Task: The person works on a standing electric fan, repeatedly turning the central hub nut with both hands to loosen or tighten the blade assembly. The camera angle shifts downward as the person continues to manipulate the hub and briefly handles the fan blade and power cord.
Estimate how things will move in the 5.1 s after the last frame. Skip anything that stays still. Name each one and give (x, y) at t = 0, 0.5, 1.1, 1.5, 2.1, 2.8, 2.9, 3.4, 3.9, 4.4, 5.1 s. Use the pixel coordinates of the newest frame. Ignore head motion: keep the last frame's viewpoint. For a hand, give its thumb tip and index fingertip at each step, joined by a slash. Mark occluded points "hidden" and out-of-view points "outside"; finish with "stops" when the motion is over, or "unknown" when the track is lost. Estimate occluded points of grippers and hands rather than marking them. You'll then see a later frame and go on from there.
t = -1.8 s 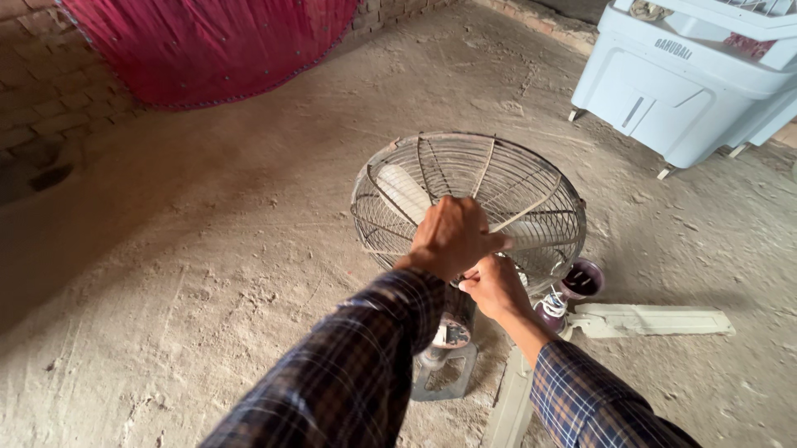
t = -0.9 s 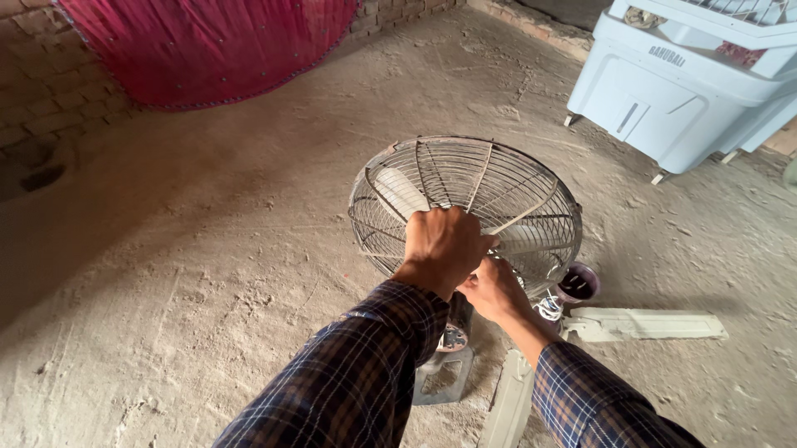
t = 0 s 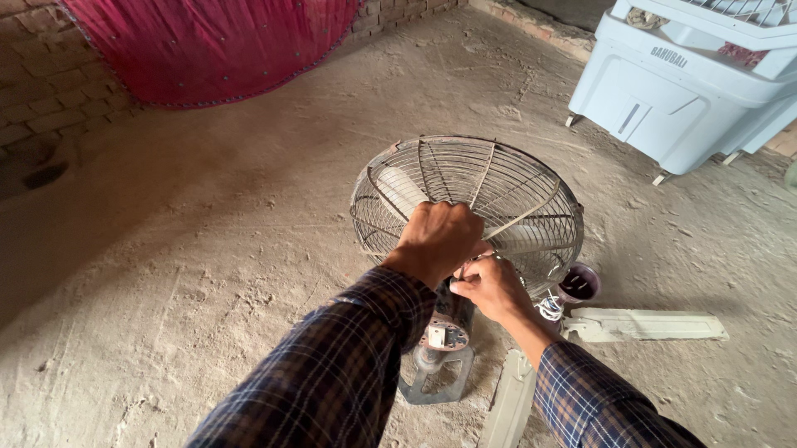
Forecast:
left hand: (488, 253)/(463, 243) (471, 256)/(471, 246) (487, 251)/(456, 256) (466, 246)/(448, 250) (464, 260)/(449, 247) (456, 251)/(446, 242) (464, 257)/(448, 244) (460, 254)/(445, 237) (435, 246)/(442, 235) (441, 236)/(440, 239) (447, 241)/(449, 241)
right hand: (453, 286)/(460, 280) (455, 281)/(461, 279) (457, 285)/(463, 278) (462, 280)/(465, 278) (463, 278)/(473, 279) (458, 277)/(461, 271) (463, 279)/(475, 283) (470, 274)/(467, 275) (462, 272)/(462, 261) (468, 275)/(462, 276) (473, 247)/(468, 249)

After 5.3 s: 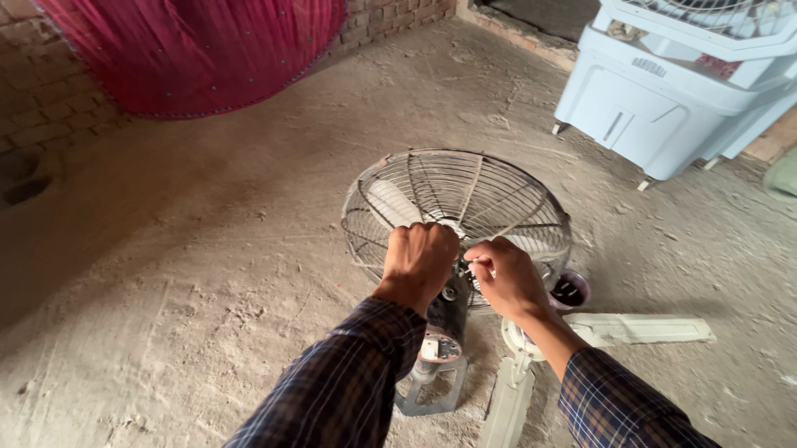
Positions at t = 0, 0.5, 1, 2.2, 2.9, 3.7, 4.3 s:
thin dark hex key: hidden hidden (485, 247) (449, 242) (456, 227) (477, 195) (520, 178)
left hand: (443, 256)/(443, 250) (485, 273)/(478, 254) (480, 261)/(472, 250) (452, 232)/(448, 222) (457, 210)/(454, 204) (469, 203)/(464, 189) (518, 173)/(513, 168)
right hand: (476, 262)/(472, 256) (509, 273)/(509, 269) (505, 273)/(499, 270) (491, 252)/(472, 247) (460, 246)/(456, 235) (490, 212)/(490, 203) (524, 192)/(518, 178)

